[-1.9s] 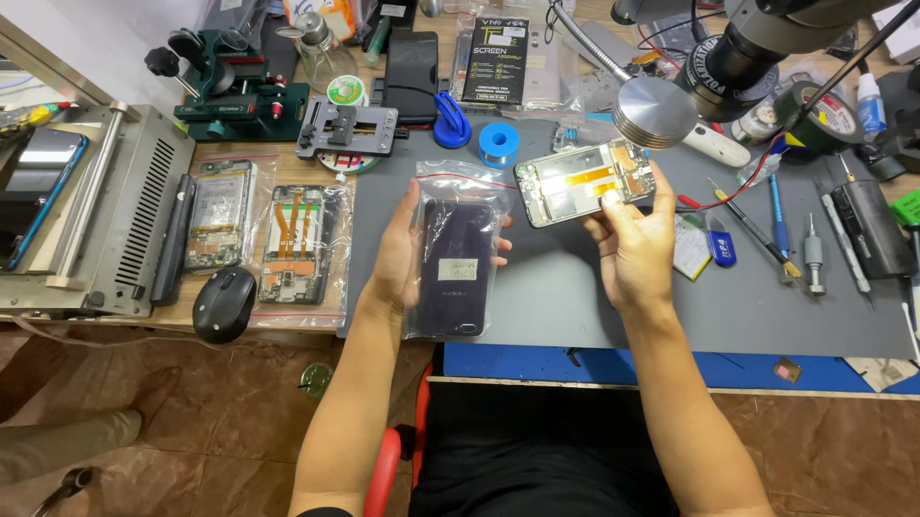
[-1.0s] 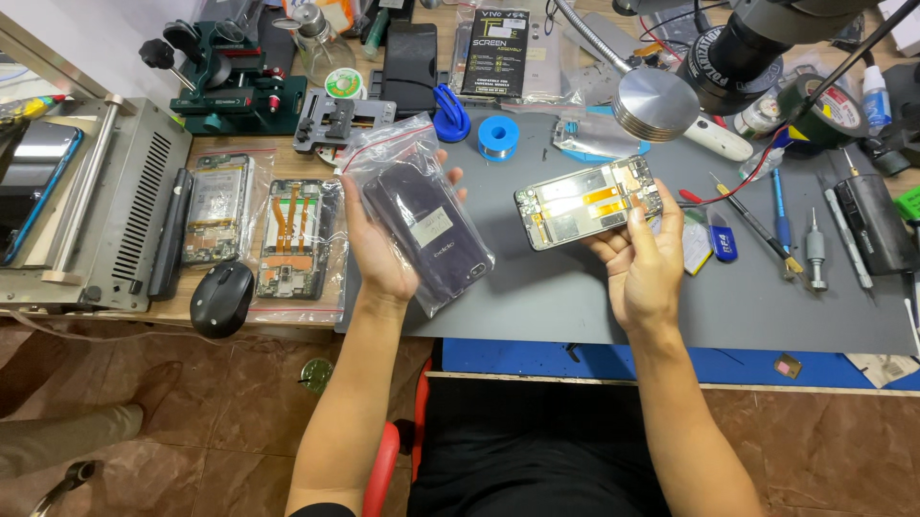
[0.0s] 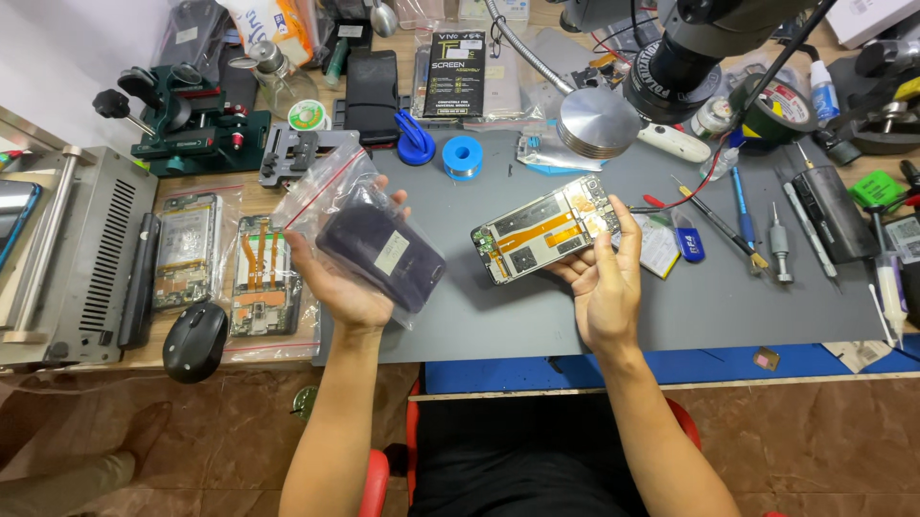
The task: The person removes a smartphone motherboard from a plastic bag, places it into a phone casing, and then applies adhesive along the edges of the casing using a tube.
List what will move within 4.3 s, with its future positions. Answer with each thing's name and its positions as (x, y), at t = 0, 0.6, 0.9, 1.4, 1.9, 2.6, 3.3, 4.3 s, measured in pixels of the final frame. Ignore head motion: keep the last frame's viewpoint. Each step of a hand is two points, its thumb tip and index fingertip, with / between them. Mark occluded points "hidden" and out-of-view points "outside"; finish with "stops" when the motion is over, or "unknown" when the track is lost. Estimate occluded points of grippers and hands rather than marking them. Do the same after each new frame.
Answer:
clear zip bag with dark phone back cover: (368, 237) (446, 253) (450, 260) (456, 274) (458, 282) (447, 262) (435, 268) (440, 259)
open phone chassis with orange flex cables: (546, 230) (579, 225) (601, 213) (536, 245) (476, 279) (449, 269) (436, 274) (442, 264)
left hand: (285, 232)/(353, 180) (477, 255)/(456, 205) (473, 252)/(462, 208) (531, 295)/(498, 213) (537, 292)/(514, 225) (429, 232)/(430, 199) (369, 223)/(381, 222) (420, 230)/(423, 228)
right hand: (611, 233)/(621, 194) (647, 239)/(661, 201) (669, 234)/(691, 198) (597, 248)/(606, 216) (531, 273)/(531, 244) (488, 219)/(477, 210) (489, 208)/(485, 213) (450, 230)/(458, 236)

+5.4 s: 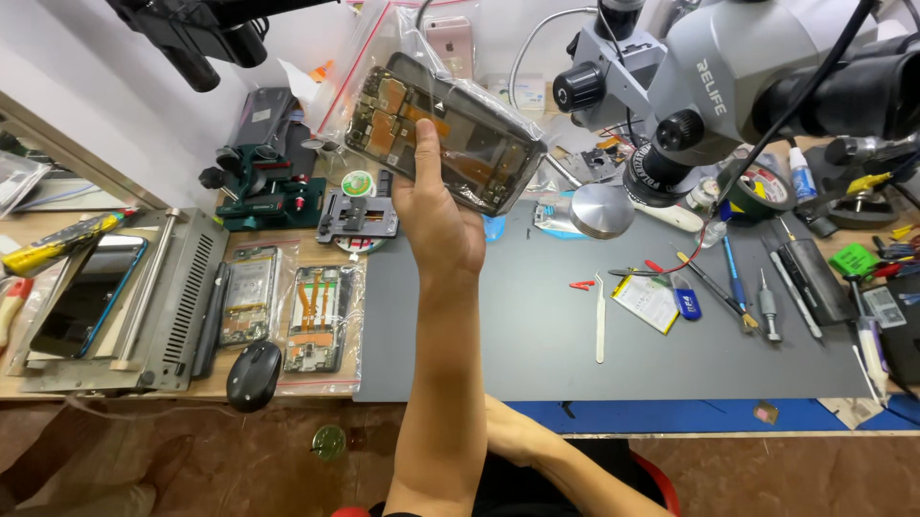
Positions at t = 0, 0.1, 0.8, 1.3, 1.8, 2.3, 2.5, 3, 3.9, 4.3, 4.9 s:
clear zip bag with dark phone back cover: (431, 122) (431, 122) (413, 136) (426, 145) (391, 211) (429, 274) (386, 275) (220, 281) (142, 266) (258, 251) (476, 314)
open phone chassis with orange flex cables: (446, 134) (442, 134) (425, 146) (440, 156) (400, 221) (428, 286) (386, 286) (219, 292) (141, 273) (257, 264) (475, 318)
blue smartphone with black screen: (89, 294) (89, 294) (89, 294) (89, 294) (89, 294) (89, 294) (89, 294) (110, 276) (26, 292) (69, 292) (382, 297)
left hand: (421, 131)/(431, 123) (418, 125)/(427, 119) (408, 140)/(402, 120) (427, 152)/(429, 132) (386, 216)/(391, 197) (378, 283)/(365, 264) (173, 289)/(139, 276) (140, 301)/(81, 288) (59, 325)/outside (107, 324)/(29, 303) (390, 331)/(360, 298)
right hand: (465, 420)/(458, 420) (462, 419)/(456, 421) (440, 429)/(442, 431) (442, 419)/(425, 410) (476, 331)/(461, 340) (447, 292)/(437, 281) (402, 292)/(392, 283) (234, 300)/(234, 298) (103, 309)/(153, 296) (270, 281)/(308, 252) (487, 316)/(504, 317)

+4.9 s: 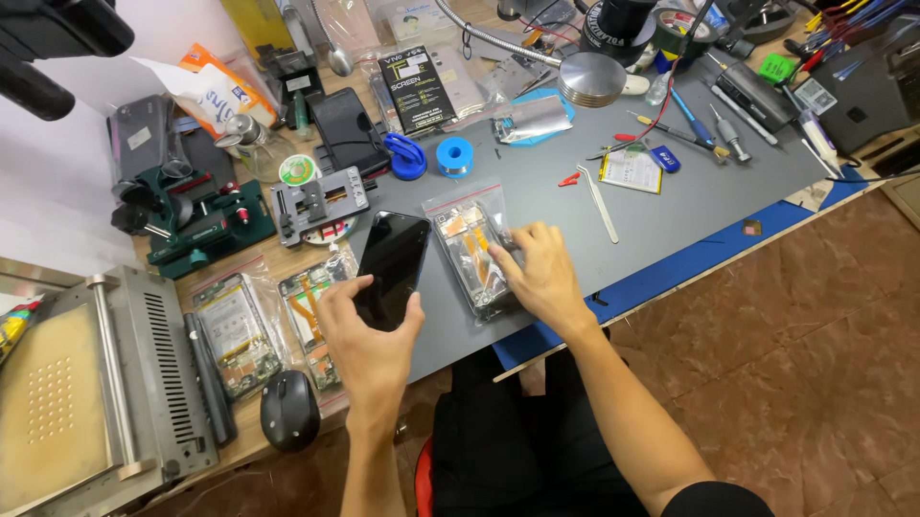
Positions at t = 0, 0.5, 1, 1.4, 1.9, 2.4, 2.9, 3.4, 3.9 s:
clear zip bag with dark phone back cover: (477, 254) (478, 251) (476, 249) (479, 238) (490, 225) (492, 230) (500, 231) stops
open phone chassis with orange flex cables: (477, 258) (477, 256) (474, 251) (481, 242) (494, 227) (495, 232) (501, 233) (501, 230) (507, 213)
white phone battery with yellow edges: (631, 169) (619, 168) (638, 185) (584, 197) (573, 213) stops
blue smartphone with black screen: (390, 269) (390, 249) stops
left hand: (411, 300)/(366, 280) (415, 266)/(384, 264) (517, 259)/(452, 223) (501, 272)/(467, 226) (516, 253)/(479, 209) (524, 245)/(485, 204) (531, 244)/(491, 210) (521, 249)/(486, 208) (520, 249)/(477, 207)
right hand: (492, 250)/(505, 244) (620, 189)/(630, 176) (641, 189)/(645, 183) (565, 163)/(578, 190) (506, 180)/(504, 185) (511, 186)/(525, 191) (517, 182)/(534, 191) (523, 196)/(521, 191) (530, 162)/(519, 165)

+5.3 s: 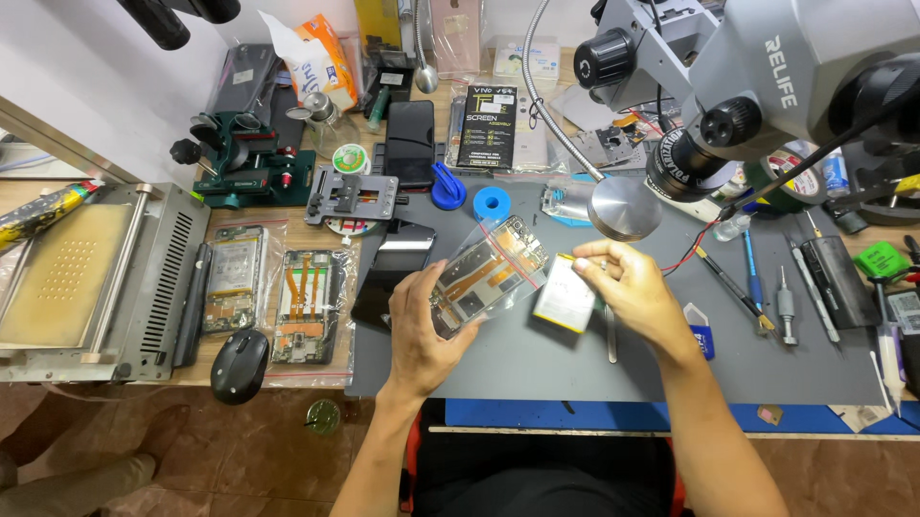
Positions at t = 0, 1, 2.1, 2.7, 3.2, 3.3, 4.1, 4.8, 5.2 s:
clear zip bag with dark phone back cover: (471, 287) (473, 289) (479, 292) (473, 294) (484, 294) (490, 295) (503, 290) (503, 278) (495, 302)
open phone chassis with orange flex cables: (483, 276) (486, 278) (489, 284) (484, 284) (494, 288) (497, 289) (511, 278) (504, 281) (497, 310)
white phone battery with yellow edges: (566, 293) (544, 330) (581, 262) (585, 262) (544, 272) (525, 281) (503, 287) (498, 295) (488, 324)
left hand: (479, 318)/(440, 267) (471, 326)/(444, 268) (472, 329)/(449, 271) (466, 324)/(438, 268) (478, 329)/(453, 272) (483, 333)/(459, 272) (502, 323)/(471, 264) (534, 308)/(474, 241) (489, 248)/(493, 245)
right hand: (579, 268)/(575, 254) (550, 262)/(538, 250) (618, 244)/(604, 238) (623, 247)/(614, 237) (575, 250)/(571, 230) (555, 259)/(552, 236) (562, 256)/(555, 239) (548, 254)/(539, 257) (542, 272)/(539, 248)

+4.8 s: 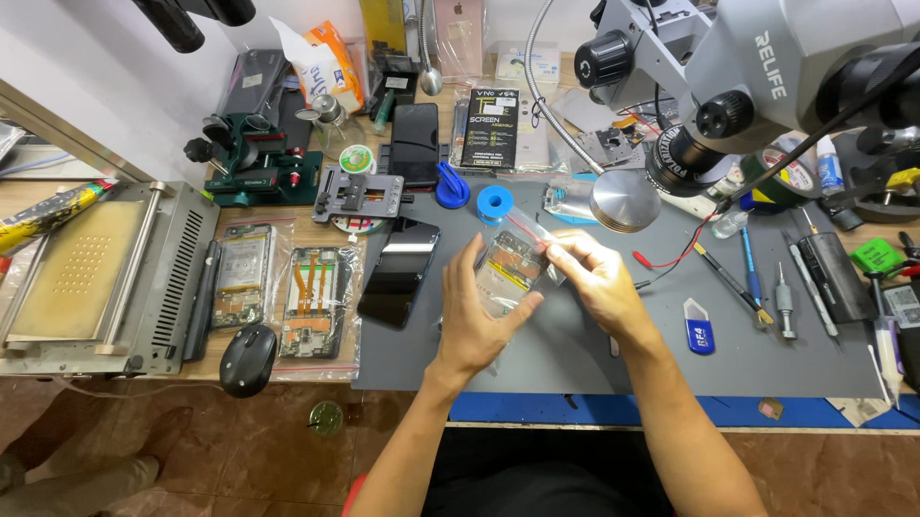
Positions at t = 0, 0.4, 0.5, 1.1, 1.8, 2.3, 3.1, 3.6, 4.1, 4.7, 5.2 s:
clear zip bag with dark phone back cover: (506, 273) (499, 295) (492, 291) (481, 294) (479, 285) (512, 268) (522, 290) (529, 287) (494, 285) (511, 338) (511, 338)
open phone chassis with orange flex cables: (507, 276) (501, 303) (493, 298) (483, 303) (481, 294) (515, 272) (517, 293) (535, 284) (604, 231) (513, 252) (496, 242)
white phone battery with yellow edges: (502, 289) (492, 316) (486, 311) (474, 316) (475, 309) (506, 285) (501, 304) (521, 293) (595, 231) (508, 263) (494, 257)
left hand: (537, 301)/(478, 236) (493, 242)/(496, 239) (472, 239)/(474, 230) (457, 255)/(455, 242) (476, 261)/(454, 221) (529, 311)/(492, 255) (521, 338)/(502, 273) (519, 327)/(511, 260) (529, 337)/(479, 256) (498, 269)/(498, 251) (488, 265)/(481, 251)
right hand: (550, 249)/(541, 253) (545, 266)/(541, 243) (553, 260)/(551, 240) (531, 262)/(529, 257) (515, 246)/(512, 249) (549, 239)/(545, 249) (571, 257)/(583, 249) (562, 266)/(562, 282) (682, 220)/(657, 230) (572, 198)/(551, 193) (519, 228)/(527, 188)

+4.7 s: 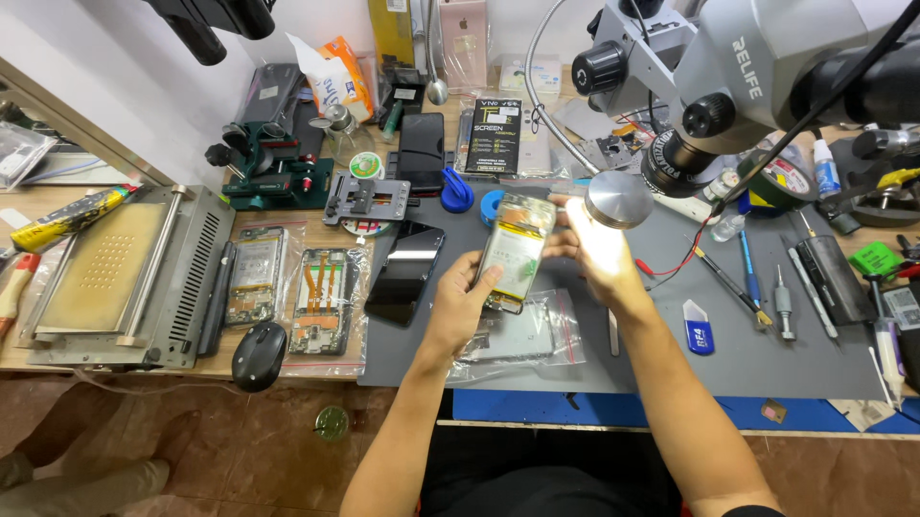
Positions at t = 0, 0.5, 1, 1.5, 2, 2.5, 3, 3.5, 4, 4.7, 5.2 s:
open phone chassis with orange flex cables: (515, 253) (498, 242) (488, 244) (486, 245) (481, 252) (478, 264) (486, 259) (489, 254) (492, 256) (490, 256) (484, 258)
white phone battery with yellow edges: (510, 263) (496, 256) (487, 252) (486, 256) (478, 265) (479, 277) (485, 272) stops
left hand: (500, 268)/(501, 252) (491, 264)/(483, 252) (480, 269)/(476, 266) (480, 274)/(475, 269) (465, 274)/(463, 257) (461, 260)/(475, 248) (466, 255)/(477, 244) (476, 246)/(485, 232) (473, 252)/(481, 241) (472, 255)/(477, 239) (466, 253)/(473, 239)
right hand: (572, 201)/(552, 197) (520, 228)/(527, 189) (513, 226)/(518, 202) (507, 229)/(515, 201) (519, 229)/(525, 222) (513, 245)/(518, 239) (519, 231)/(523, 225) (522, 230)/(517, 220) (525, 223)/(529, 221) (519, 224)/(521, 227) (521, 249)/(533, 206)

